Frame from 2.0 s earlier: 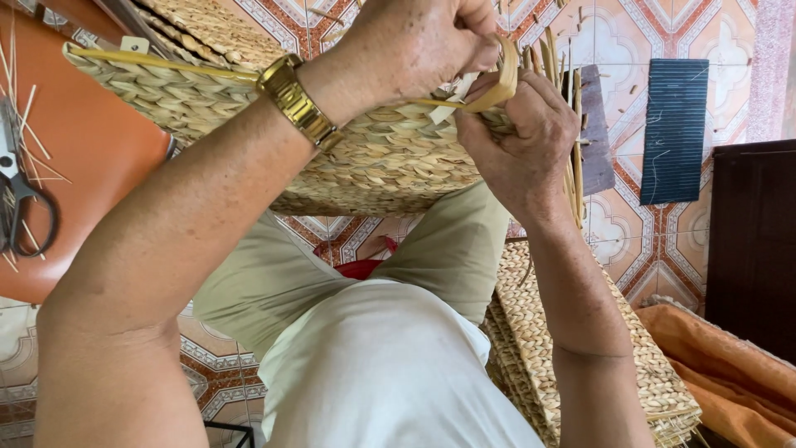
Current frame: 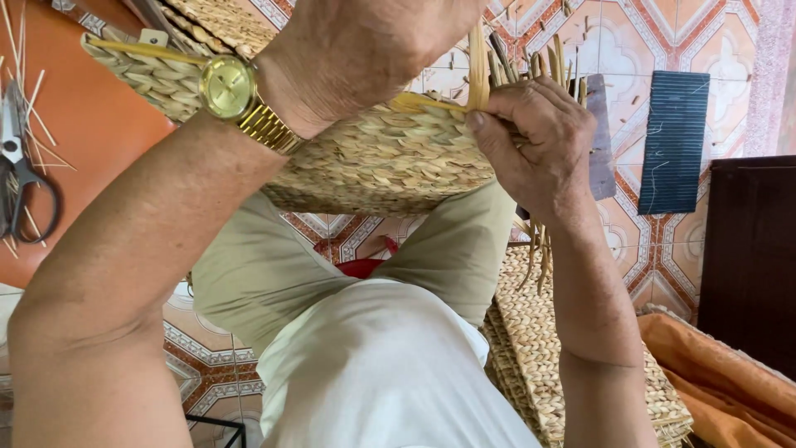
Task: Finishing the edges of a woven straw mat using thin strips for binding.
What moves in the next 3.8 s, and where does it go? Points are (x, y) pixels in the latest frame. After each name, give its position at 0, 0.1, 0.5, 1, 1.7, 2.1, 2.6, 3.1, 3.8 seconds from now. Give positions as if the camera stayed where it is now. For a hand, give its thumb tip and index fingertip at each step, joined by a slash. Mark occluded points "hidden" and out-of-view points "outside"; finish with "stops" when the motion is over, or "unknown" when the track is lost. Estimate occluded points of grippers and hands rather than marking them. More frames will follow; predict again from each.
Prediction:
woven straw mat with yellow rim: (342, 149) (342, 151) (346, 152) (351, 156) (309, 142) (319, 145) (324, 167) (331, 152) (378, 180)
short straw binding strip: hidden hidden (487, 65) (485, 79) (476, 78) (422, 159) (437, 181) (429, 167) (460, 88)
right hand: (469, 112)/(485, 120) (468, 115)/(482, 119) (459, 117)/(479, 125) (463, 115)/(499, 140) (480, 102)/(486, 129) (470, 122)/(478, 109) (462, 144)/(487, 135) (488, 163)/(512, 119) (455, 136)/(466, 123)

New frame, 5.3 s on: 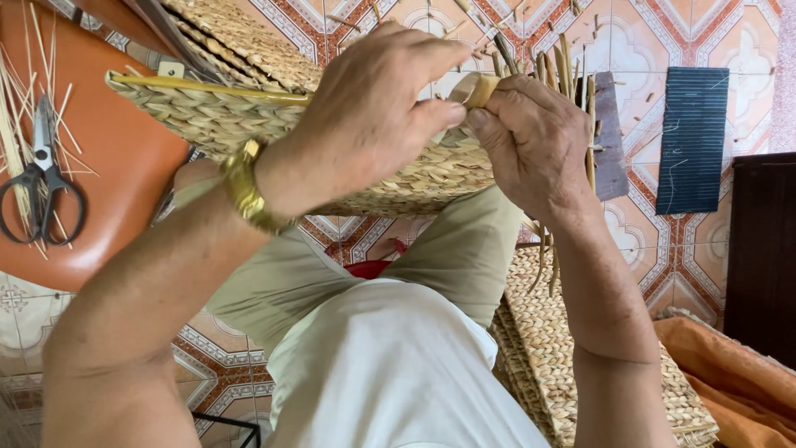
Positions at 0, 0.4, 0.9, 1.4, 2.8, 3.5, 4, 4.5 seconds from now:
woven straw mat with yellow rim: (386, 187) (303, 150) (316, 149) (351, 187) (386, 185) (311, 152) (315, 156) (335, 171)
short straw binding strip: (475, 90) (465, 79) (424, 152) hidden (451, 89) (421, 155) (427, 163) (435, 102)
left hand: (449, 122)/(453, 97) (442, 148)/(444, 146) (401, 215)/(395, 213) unknown
right hand: (465, 111)/(475, 105) (465, 100)/(479, 109) (459, 119)/(465, 118) (453, 115)/(469, 116) (461, 101)/(488, 133) (465, 113)/(468, 113) (449, 120)/(444, 115) (437, 126)/(443, 117)

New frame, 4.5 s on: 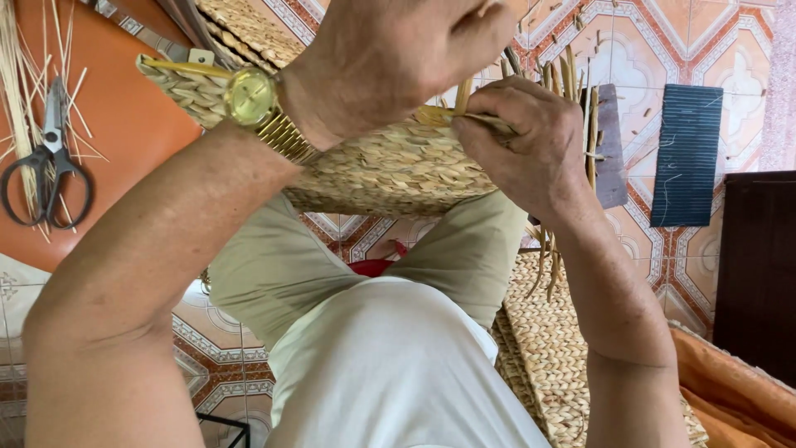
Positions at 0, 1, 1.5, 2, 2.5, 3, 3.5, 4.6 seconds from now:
woven straw mat with yellow rim: (354, 159) (367, 165) (361, 157) (362, 153) (365, 154) (300, 139) (308, 138) (381, 167)
short straw binding strip: (464, 93) (478, 87) (473, 84) (472, 84) (470, 93) (446, 93) (434, 126) (460, 96)
left hand: (455, 58)/(470, 42) (464, 65)/(470, 59) (464, 74)/(464, 73) (467, 83)/(460, 73) (456, 90)/(449, 86) (439, 125)/(437, 122) (417, 175)/(414, 171) (443, 69)/(435, 71)
right hand: (458, 119)/(465, 111) (464, 109)/(481, 111) (462, 112)/(480, 112) (460, 110)/(478, 108) (458, 107)/(477, 111) (462, 82)/(482, 110) (467, 114)/(472, 106) (451, 118)/(466, 108)

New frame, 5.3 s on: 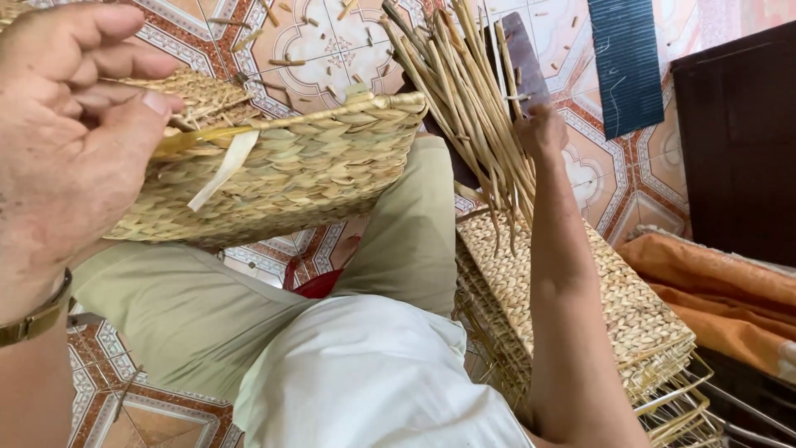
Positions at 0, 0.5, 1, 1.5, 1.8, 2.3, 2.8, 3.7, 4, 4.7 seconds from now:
woven straw mat with yellow rim: (261, 177) (261, 177) (261, 177) (261, 177) (180, 188) (190, 201) (219, 198) (187, 190) (163, 186) (128, 206)
short straw binding strip: (224, 171) (224, 171) (224, 171) (224, 171) (224, 171) (224, 171) (224, 171) (267, 76) hidden hidden
long straw binding strip: hidden (517, 71) (522, 104) outside (66, 218) (192, 130) (200, 143) (266, 169) (261, 170) (194, 118)
left hand: (150, 97)/(131, 29) (111, 92)/(77, 38) (328, 170)/(293, 110) outside (52, 233)/(54, 229) (174, 150)/(165, 149) (173, 187)/(146, 162) (249, 55)/(229, 44) (332, 242)/(327, 213) (260, 161)/(240, 113)
right hand: (529, 117)/(527, 111) (529, 94)/(520, 97) (511, 147)/(489, 142) (334, 61)/(323, 27) (257, 73)/(263, 72) (268, 106)/(264, 88) (261, 94)/(275, 99) (270, 96)/(263, 85) (264, 99)/(258, 87) (283, 109)/(274, 103)

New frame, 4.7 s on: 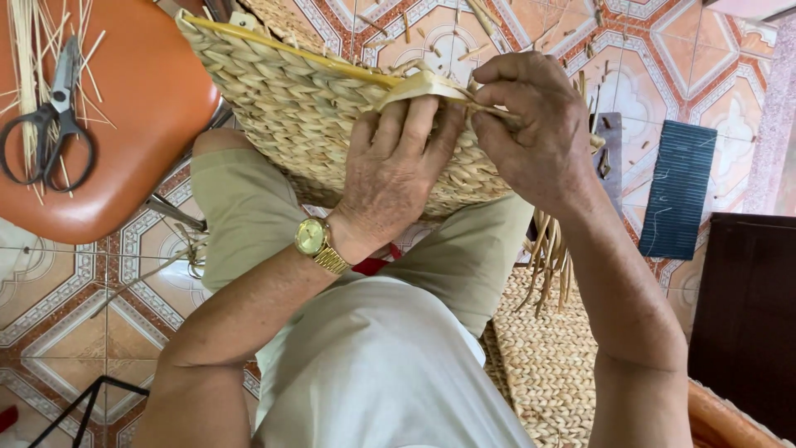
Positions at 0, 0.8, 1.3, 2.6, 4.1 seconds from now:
woven straw mat with yellow rim: (330, 124) (341, 125) (338, 124) (399, 138) (416, 146)
long straw binding strip: (417, 86) (421, 78) (422, 64) (311, 183) (248, 118)
left hand: (438, 140)/(455, 98) (466, 120)/(465, 116) (460, 129)/(458, 117) (342, 143)/(366, 119) (412, 121)/(413, 105)
right hand: (486, 110)/(484, 103) (490, 121)/(479, 104) (497, 126)/(484, 98) (485, 81)/(496, 88) (466, 92)/(475, 82)

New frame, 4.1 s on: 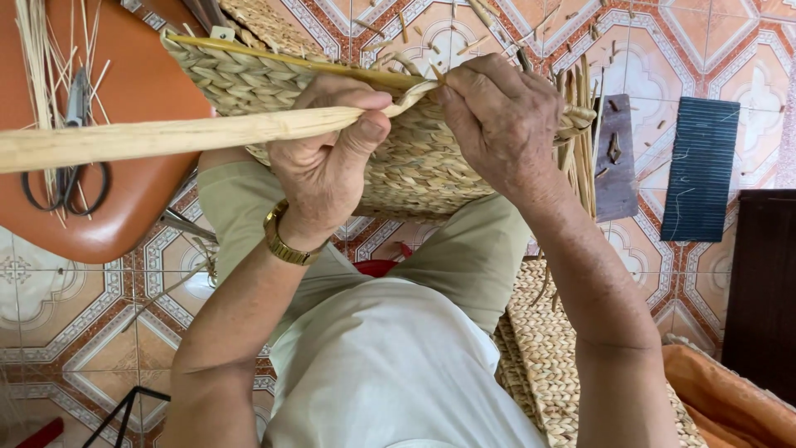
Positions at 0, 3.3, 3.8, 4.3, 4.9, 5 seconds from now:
woven straw mat with yellow rim: (392, 147) (372, 135) (371, 140) stops
long straw binding strip: (224, 132) (521, 30) (520, 31) (515, 33) stops
right hand: (442, 89)/(449, 79) (459, 91)/(472, 90) (452, 100)/(478, 96) (450, 103)/(480, 96) (451, 105)/(481, 97) (447, 105)/(474, 92)

